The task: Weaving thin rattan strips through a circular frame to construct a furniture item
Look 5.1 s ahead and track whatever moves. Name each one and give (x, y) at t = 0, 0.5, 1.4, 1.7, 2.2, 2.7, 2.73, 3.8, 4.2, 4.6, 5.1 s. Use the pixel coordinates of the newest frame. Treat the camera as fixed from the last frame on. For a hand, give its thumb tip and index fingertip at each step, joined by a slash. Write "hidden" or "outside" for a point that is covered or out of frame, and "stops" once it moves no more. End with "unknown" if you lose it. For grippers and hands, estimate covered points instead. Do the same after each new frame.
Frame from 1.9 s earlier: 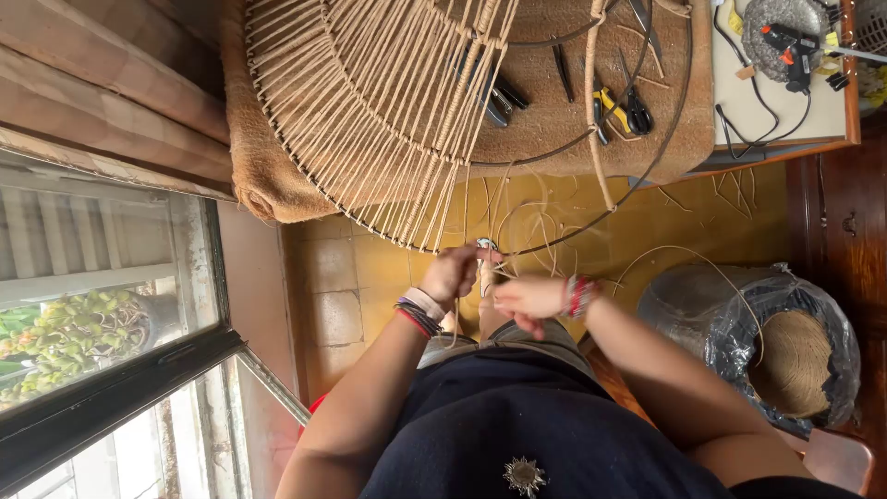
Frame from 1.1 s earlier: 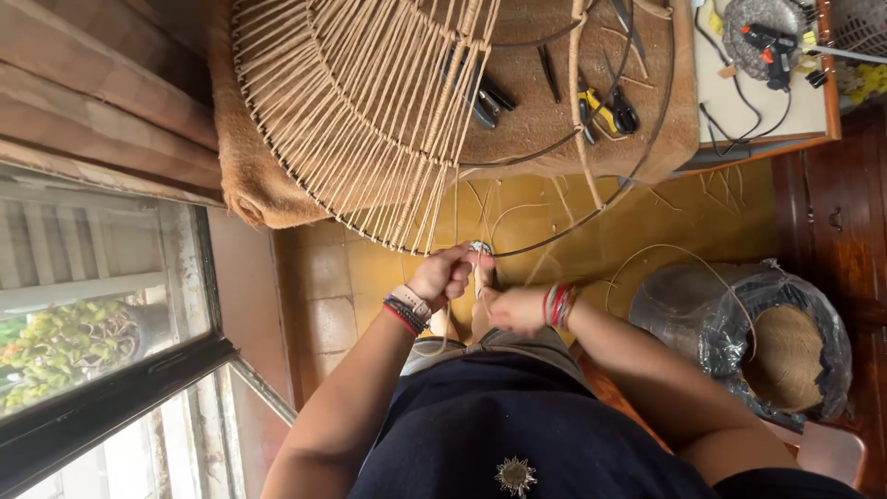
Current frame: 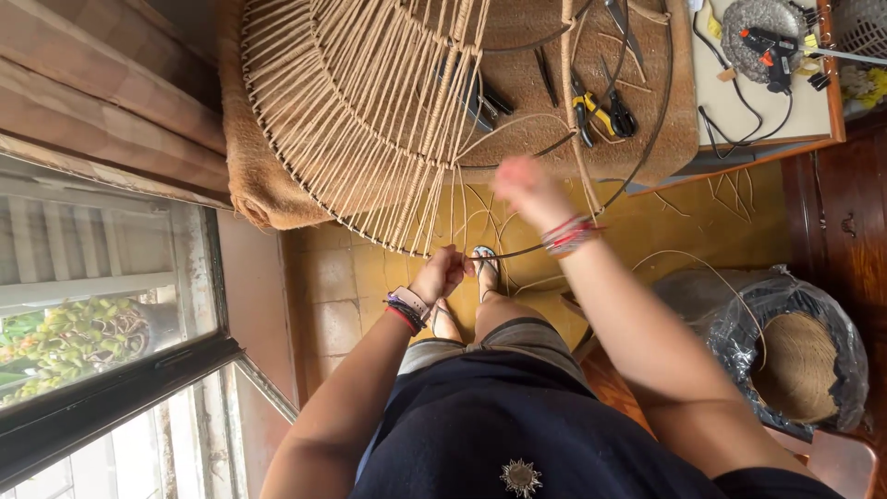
long thin rattan strip: (492, 222) (499, 241) (491, 296) (476, 190) (471, 301) (471, 299) (476, 283) (464, 261) (471, 286) (481, 271) (467, 285)
left hand: (454, 245)/(474, 271) (471, 257)/(478, 261) (469, 254)/(449, 277) (463, 256)/(461, 266) (461, 265)/(459, 297) (462, 255)/(464, 287) (467, 261)/(463, 289) (488, 275)/(477, 289) (460, 262)/(473, 282) (472, 269)/(478, 277) (467, 263)/(489, 276)
right hand: (493, 185)/(499, 166) (503, 282)/(495, 284) (531, 183)/(518, 205) (461, 202)/(470, 201) (491, 307)/(494, 303) (490, 320)/(489, 323) (487, 300)/(483, 303) (492, 274)/(477, 270) (499, 317)/(511, 336) (509, 278)/(502, 289) (503, 316)/(497, 318)

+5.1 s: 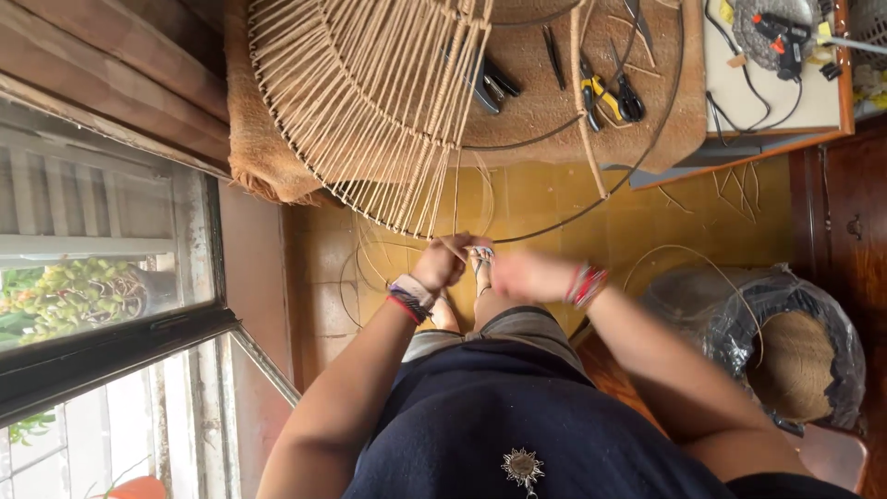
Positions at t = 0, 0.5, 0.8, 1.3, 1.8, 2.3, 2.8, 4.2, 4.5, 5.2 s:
long thin rattan strip: (464, 255) (481, 234) (504, 227) (447, 248) (450, 248) (450, 239) (492, 358) (439, 274) (444, 281) (443, 284)
left hand: (465, 233)/(486, 248) (466, 240)/(479, 243) (463, 240)/(456, 248) (445, 255)/(448, 252) (449, 256)/(452, 254) (439, 253)/(436, 254) (444, 267)/(457, 276) (449, 300)/(431, 305) (456, 293)/(457, 314) (463, 296)/(448, 311)
right hand: (499, 288)/(493, 289) (506, 235)/(499, 252) (568, 133)/(530, 120) (509, 268)/(497, 262) (478, 239)/(469, 240) (467, 206)/(467, 207) (544, 257)/(533, 261) (499, 256)/(488, 249) (475, 319)/(468, 320) (483, 275)/(469, 275)

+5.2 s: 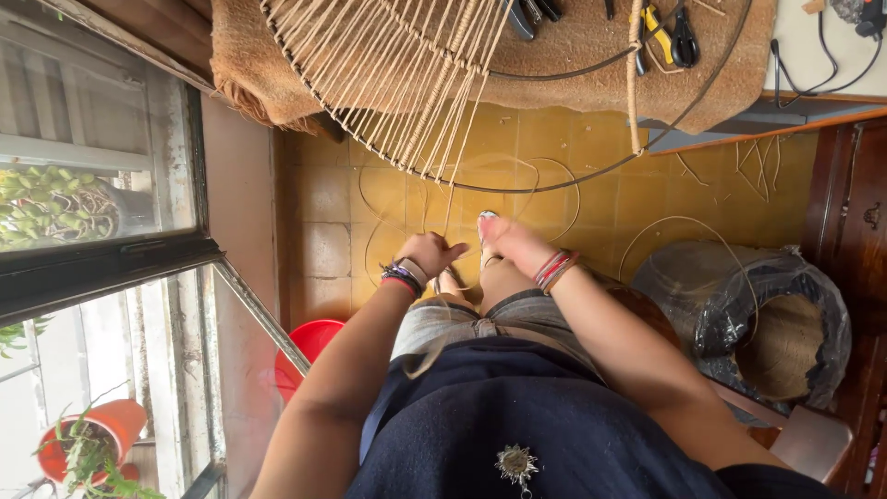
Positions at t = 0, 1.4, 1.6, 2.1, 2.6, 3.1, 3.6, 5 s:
long thin rattan strip: (446, 229) (446, 224) (443, 216) (444, 219) (452, 232) (464, 258) (445, 218) (484, 42)
left hand: (467, 244)/(448, 259) (461, 237)/(448, 257) (447, 243)/(437, 248) (449, 243)/(443, 254) (457, 234)/(462, 245) (452, 220)/(454, 247) (457, 224)/(447, 254) (499, 47)/(494, 52)
right hand: (492, 223)/(477, 222) (479, 263)/(474, 257) (519, 192)/(495, 191) (490, 256)/(486, 253) (488, 264)/(480, 267) (478, 261)/(480, 268) (478, 256)/(473, 246) (528, 29)/(515, 35)

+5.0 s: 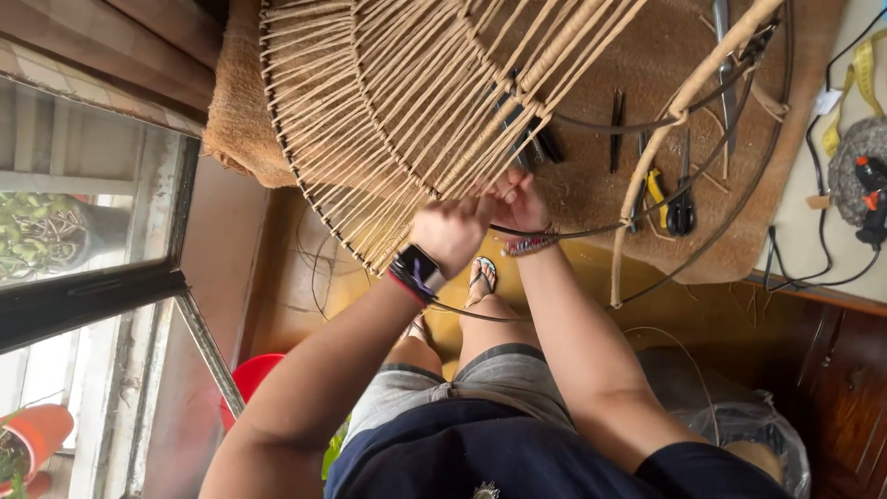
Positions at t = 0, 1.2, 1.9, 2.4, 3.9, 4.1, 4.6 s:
long thin rattan strip: (478, 191) (444, 371) (451, 324) (473, 306) (453, 334) (450, 359) (441, 383)
left hand: (486, 214)/(482, 215) (454, 326)/(457, 337) (456, 345)/(436, 334) (452, 319)/(452, 338) (441, 342)/(424, 320) (453, 328)/(458, 332) (441, 334)/(454, 334)
right hand: (529, 178)/(514, 183) (470, 390)/(471, 401) (489, 319)/(481, 322) (465, 308)/(455, 319) (570, 306)/(545, 301) (468, 384)/(463, 387) (463, 389)/(460, 401)

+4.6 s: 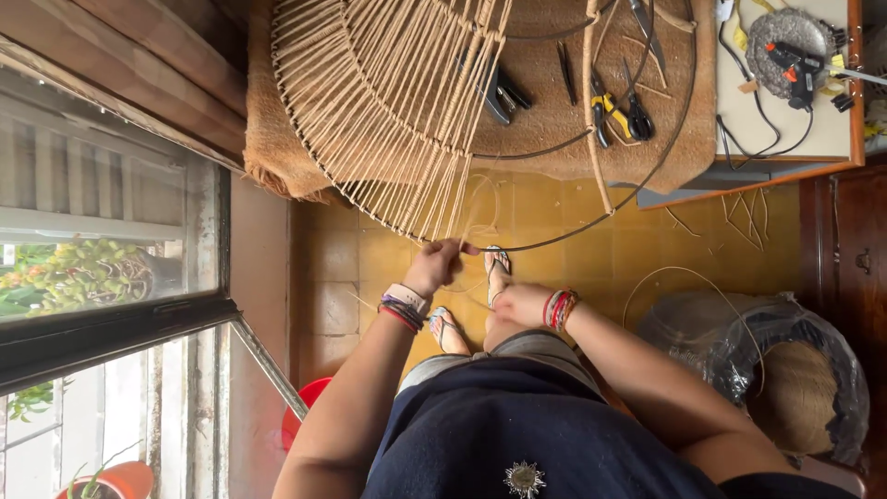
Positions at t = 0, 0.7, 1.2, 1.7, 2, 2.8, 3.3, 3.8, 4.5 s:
long thin rattan strip: (474, 298) (478, 235) (477, 224) (473, 213) (503, 265) (507, 177) (502, 101) (549, 14) (531, 124)
left hand: (464, 251)/(474, 253) (460, 266)/(449, 251) (461, 269)/(463, 247) (457, 263)/(443, 212) (455, 253)/(459, 206) (513, 179)/(503, 169) (493, 130)/(494, 131) (522, 11)/(516, 16) (499, 194)/(500, 210)
right hand: (494, 302)/(494, 314) (524, 212)/(500, 199) (516, 243)/(503, 251) (510, 229)/(498, 237) (532, 249)/(529, 254) (485, 136)/(490, 147) (521, 12)/(519, 35) (538, 16)/(528, 2) (571, 26)/(546, 47)

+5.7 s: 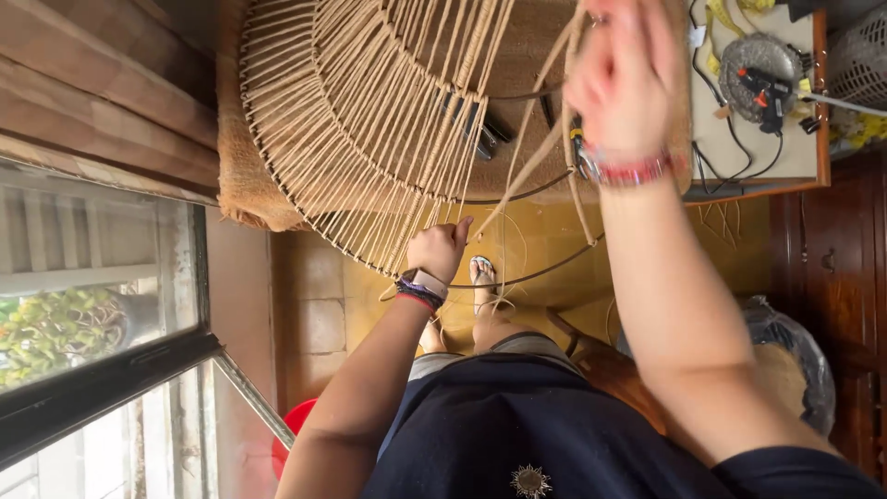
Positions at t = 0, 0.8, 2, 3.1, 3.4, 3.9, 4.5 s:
long thin rattan strip: (524, 173) (513, 172) (523, 157) (481, 284) (531, 232) (509, 229) (529, 236)
left hand: (471, 224)/(457, 247) (475, 225)/(471, 243) (462, 231)/(475, 240) (484, 240)/(479, 274) (470, 240)/(452, 249) stops
right hand: (549, 108)/(530, 132) (579, 84)/(572, 66) outside (495, 300)/(496, 310) (609, 159)/(572, 154) (556, 171)/(532, 182) (608, 182)/(593, 190)

